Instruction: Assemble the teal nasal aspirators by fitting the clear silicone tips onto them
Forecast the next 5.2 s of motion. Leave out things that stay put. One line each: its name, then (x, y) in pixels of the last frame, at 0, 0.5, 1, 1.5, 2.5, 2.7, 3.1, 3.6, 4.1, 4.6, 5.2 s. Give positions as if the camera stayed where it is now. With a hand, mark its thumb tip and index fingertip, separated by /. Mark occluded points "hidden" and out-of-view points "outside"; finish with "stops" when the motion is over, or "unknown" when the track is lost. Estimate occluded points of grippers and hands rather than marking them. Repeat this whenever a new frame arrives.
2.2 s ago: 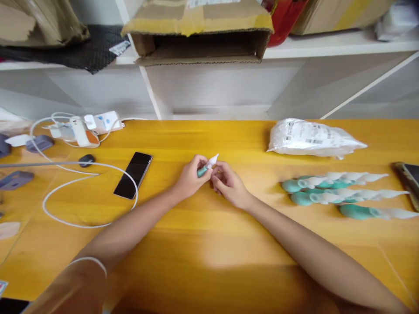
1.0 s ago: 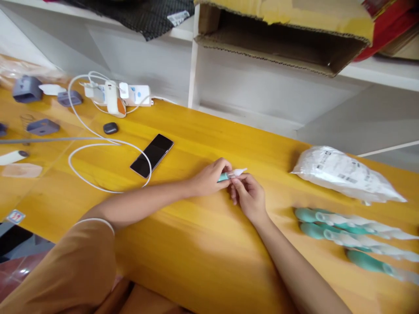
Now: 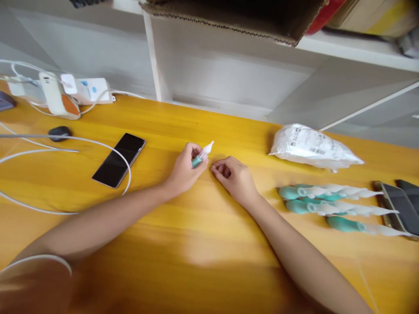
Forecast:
teal aspirator bulb: (196, 162) (198, 163) (204, 170) (198, 166) (200, 166) (193, 156) (195, 157) (203, 169) (207, 174) (208, 170) (198, 157)
clear silicone nozzle tip: (208, 148) (212, 151) (222, 164) (214, 164) (213, 167) (205, 156) (208, 157) (215, 173) hidden hidden (210, 159)
clear plastic collar with cap: (202, 156) (206, 157) (214, 167) (210, 162) (213, 160) (202, 148) (205, 150) (216, 166) (220, 172) (223, 169) (230, 159)
left hand: (205, 158)/(199, 154) (207, 160)/(204, 157) (212, 171)/(213, 166) (221, 170)/(214, 166) (223, 174)/(210, 162) (214, 160)/(202, 153) (214, 160)/(203, 154) (221, 179)/(212, 163) (221, 182)/(213, 166) (228, 186)/(210, 164) (220, 164)/(201, 152)
right hand: (212, 169)/(213, 169) (217, 163)/(220, 159) (227, 158)/(224, 168) (215, 169)/(217, 170) (226, 163)/(226, 167) (219, 167)/(218, 168) (217, 166)/(214, 168) (220, 168)/(216, 161) (216, 171)/(216, 172) (224, 165)/(221, 170) (221, 158)/(224, 159)

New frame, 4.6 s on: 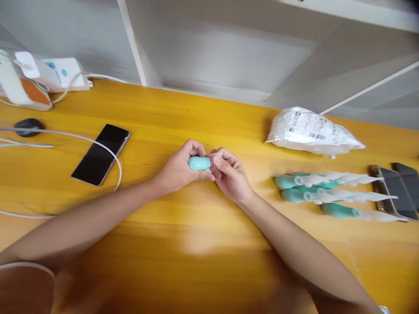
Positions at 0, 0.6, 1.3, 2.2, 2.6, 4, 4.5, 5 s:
teal aspirator bulb: (198, 163) (187, 149) (193, 154) (188, 144) (195, 144) (201, 146) stops
clear silicone nozzle tip: hidden (200, 151) (206, 159) (224, 152) stops
clear plastic collar with cap: (213, 161) (222, 150) (216, 150) stops
left hand: (220, 179)/(201, 156) (211, 156)/(190, 143) (214, 161)/(195, 149) (196, 148)/(192, 141) (200, 149)/(200, 138) (200, 151)/(202, 144) (200, 151)/(201, 142) (193, 153)/(194, 146)
right hand: (213, 157)/(212, 162) (213, 149)/(216, 149) (205, 166)/(206, 160) (224, 150)/(224, 140) (246, 145)/(242, 139) (303, 177)/(321, 162) unknown

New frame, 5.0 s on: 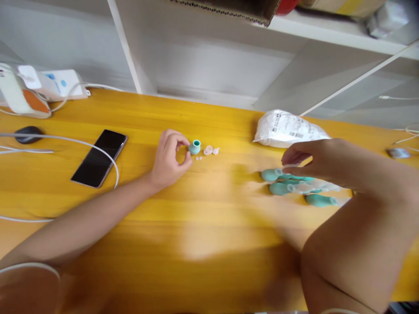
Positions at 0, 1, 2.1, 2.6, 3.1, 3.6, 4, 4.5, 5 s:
teal aspirator bulb: (270, 175) (199, 207) (198, 191) (201, 179) (185, 172) (185, 170) (187, 174) hidden hidden
clear silicone nozzle tip: hidden (220, 211) (216, 182) (217, 166) (205, 163) (198, 170) (200, 177) (206, 202) (212, 226)
clear plastic collar with cap: hidden (209, 208) (210, 188) (211, 175) (181, 179) (182, 172) (188, 177) (197, 251) (200, 230)
left hand: (187, 154)/(187, 147) (200, 211)/(202, 209) (202, 195)/(201, 194) (209, 185)/(209, 183) (202, 178)/(200, 165) (211, 180)/(201, 162) (214, 188)/(199, 165) (215, 228)/(204, 230) (215, 229)/(207, 230)
right hand: (286, 170)/(286, 164) (200, 163)/(202, 164) (208, 149)/(199, 158) (214, 158)/(226, 171) (211, 164)/(212, 163) (210, 170)/(200, 170) (204, 179)/(201, 182) (191, 165)/(196, 166) (180, 163)/(178, 162)

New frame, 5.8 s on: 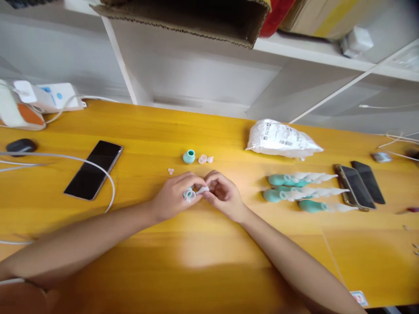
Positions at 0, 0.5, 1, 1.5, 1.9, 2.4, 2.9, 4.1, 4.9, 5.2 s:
teal aspirator bulb: (189, 194) (190, 192) (194, 194) (197, 193) (197, 188) (195, 191) (200, 227) (200, 238) (198, 198) (196, 197)
clear silicone nozzle tip: (204, 189) (204, 185) (220, 166) (212, 166) stops
clear plastic collar with cap: (188, 195) (190, 192) (199, 193) (205, 191) (208, 184) (207, 187) (213, 233) (212, 248) (210, 194) (208, 192)
left hand: (205, 192)/(205, 189) (202, 188)/(202, 190) (198, 196)/(200, 192) (197, 199)/(198, 192) (201, 193)/(202, 186) (205, 192)/(204, 186) (203, 234)/(209, 226) (201, 249)/(206, 241) (211, 208)/(203, 193) (210, 205)/(197, 189)
right hand: (203, 193)/(205, 188) (205, 188)/(201, 181) (219, 168)/(217, 164) (210, 168)/(212, 165) (227, 183)/(218, 177) (211, 192)/(206, 188) (210, 181)/(208, 181) (182, 178)/(176, 178) (203, 189)/(220, 199) (201, 189)/(225, 202)

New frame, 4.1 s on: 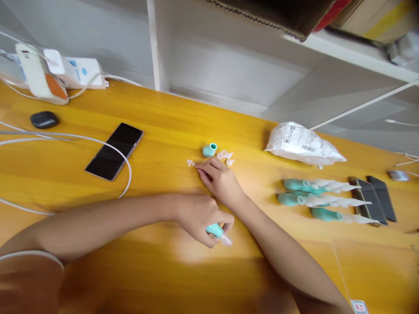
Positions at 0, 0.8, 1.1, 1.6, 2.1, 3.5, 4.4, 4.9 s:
teal aspirator bulb: (214, 229) (218, 190) (216, 188) (216, 195) (218, 202) (220, 186) (224, 176) (227, 177)
clear plastic collar with cap: (226, 240) (232, 187) (231, 185) (234, 193) (236, 158) (226, 160) hidden hidden
left hand: (213, 240)/(220, 233) (231, 201)/(224, 186) (232, 198)/(219, 181) (231, 207)/(221, 188) (233, 215)/(226, 198) (235, 196)/(225, 181) (231, 192)/(215, 197) (224, 191)/(220, 201)
right hand: (200, 169)/(193, 168) (234, 181)/(245, 193) (233, 180)/(252, 197) (242, 188)/(248, 206) (248, 160)/(243, 172) (232, 160)/(233, 161) (230, 164)/(227, 165) (224, 176)/(222, 167)

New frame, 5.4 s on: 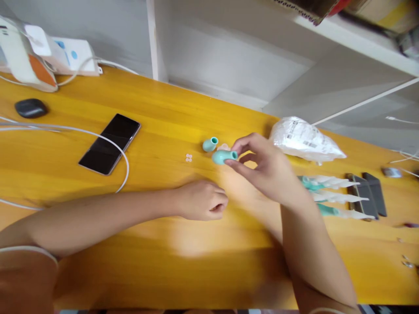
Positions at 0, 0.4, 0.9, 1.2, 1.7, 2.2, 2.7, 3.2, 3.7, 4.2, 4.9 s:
teal aspirator bulb: (224, 157) (212, 156) stops
teal aspirator with clear tip: hidden (292, 196) (292, 196) (292, 196) (300, 210) (300, 228) (221, 190) (217, 179) (216, 184) (218, 224) (213, 228)
left hand: (218, 205)/(214, 211) (218, 206)/(213, 212) (218, 204)/(213, 210) (218, 203)/(213, 210) (218, 202)/(212, 209) (219, 203)/(215, 208) (224, 196)/(230, 184) (223, 181)/(226, 174) (220, 183)/(222, 178) (218, 228)/(216, 224) (211, 234)/(217, 232)
right hand: (229, 160)/(234, 155) (215, 159)/(212, 156) (316, 167)/(301, 167) (315, 203)/(317, 196) (366, 217)/(361, 215) (303, 231)/(300, 221) (223, 195)/(221, 195) (234, 179)/(232, 173) (232, 183)/(227, 180) (226, 179)/(225, 181) (187, 170)/(184, 168)

